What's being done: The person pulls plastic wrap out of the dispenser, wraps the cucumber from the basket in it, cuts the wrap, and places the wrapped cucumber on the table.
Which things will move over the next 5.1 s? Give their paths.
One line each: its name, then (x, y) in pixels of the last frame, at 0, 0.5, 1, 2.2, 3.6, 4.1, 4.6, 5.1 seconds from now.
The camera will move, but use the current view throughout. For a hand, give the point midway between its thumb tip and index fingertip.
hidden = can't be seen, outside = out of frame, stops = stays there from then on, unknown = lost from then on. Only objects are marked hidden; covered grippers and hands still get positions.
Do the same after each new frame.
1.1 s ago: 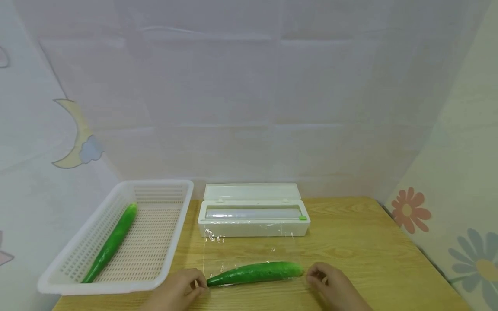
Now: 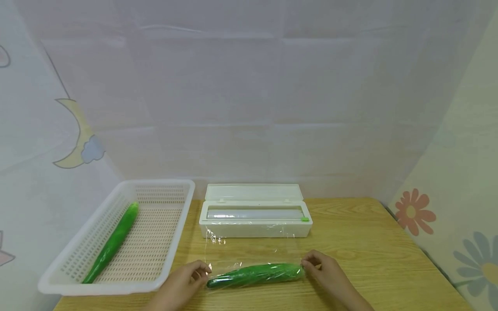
green cucumber: (257, 274) (257, 274) (257, 274) (257, 270) (257, 260) (257, 257) (255, 253) (255, 250)
clear plastic wrap sheet: (254, 258) (254, 259) (254, 259) (256, 254) (256, 248) (256, 246) stops
left hand: (216, 279) (213, 274) (218, 277) (227, 272) (225, 256) (226, 255) (225, 252) (224, 249)

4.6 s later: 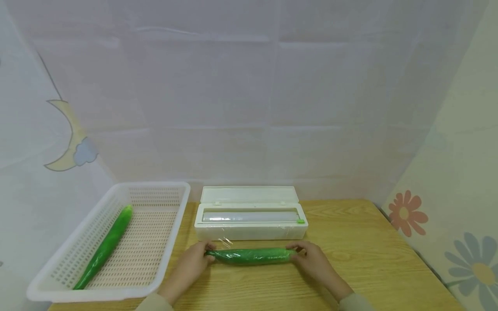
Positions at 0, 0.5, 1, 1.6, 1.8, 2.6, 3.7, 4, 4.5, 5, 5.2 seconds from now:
green cucumber: (251, 256) (251, 251) (252, 248) (255, 250) (265, 247) stops
left hand: (220, 255) (219, 252) (218, 248) (224, 243) (231, 241) (260, 241) (280, 225) (283, 224) (291, 223) (306, 224) (309, 224)
right hand: (293, 254) (291, 252) (290, 250) (289, 248) (291, 245) (312, 220) (303, 222) stops

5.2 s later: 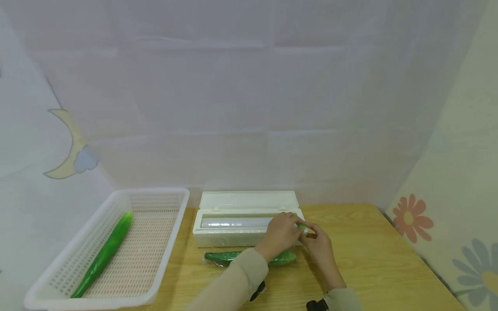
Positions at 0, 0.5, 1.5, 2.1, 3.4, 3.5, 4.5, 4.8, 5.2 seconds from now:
small green cutter slider: (302, 227) (300, 227) (298, 228) (296, 228) (284, 228) (284, 228) (280, 228) stops
left hand: (310, 230) (308, 229) (307, 229) (307, 229) (294, 230) (293, 230) (290, 230) stops

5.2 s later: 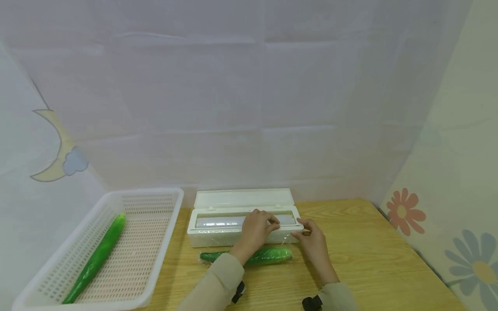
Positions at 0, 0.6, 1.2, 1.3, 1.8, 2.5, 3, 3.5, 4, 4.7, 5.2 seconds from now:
small green cutter slider: (275, 225) (269, 226) (265, 226) (265, 226) (260, 226) (255, 226) (252, 226) (250, 226) stops
left hand: (285, 227) (279, 228) (275, 228) (274, 228) (270, 229) (264, 228) (262, 228) (259, 229) stops

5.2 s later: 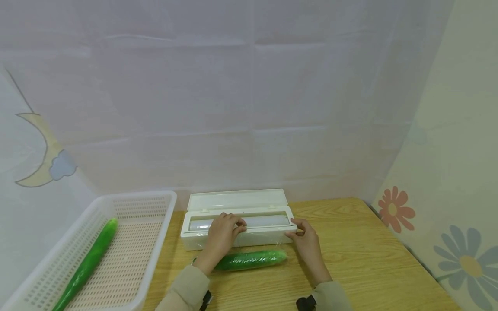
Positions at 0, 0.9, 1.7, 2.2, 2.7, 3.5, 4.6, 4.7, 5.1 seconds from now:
small green cutter slider: (242, 227) (240, 228) (238, 229) (226, 229) (226, 229) (215, 229) (209, 229) (208, 229) (199, 229)
left hand: (251, 229) (249, 230) (247, 231) (235, 231) (235, 230) (224, 231) (217, 231) (216, 231) (207, 231)

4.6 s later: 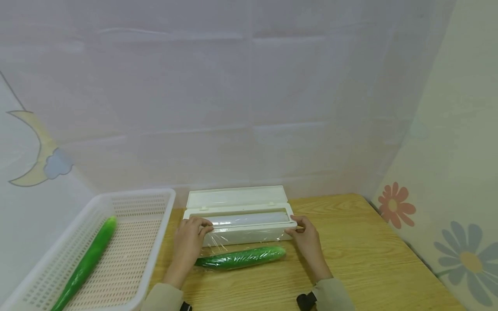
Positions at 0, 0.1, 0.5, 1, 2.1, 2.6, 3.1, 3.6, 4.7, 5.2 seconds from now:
small green cutter slider: (209, 227) (208, 227) (199, 227) (195, 227) stops
left hand: (217, 229) (216, 229) (207, 228) (203, 229) (200, 229) (201, 229) (196, 229) (194, 229) (202, 232) (203, 233)

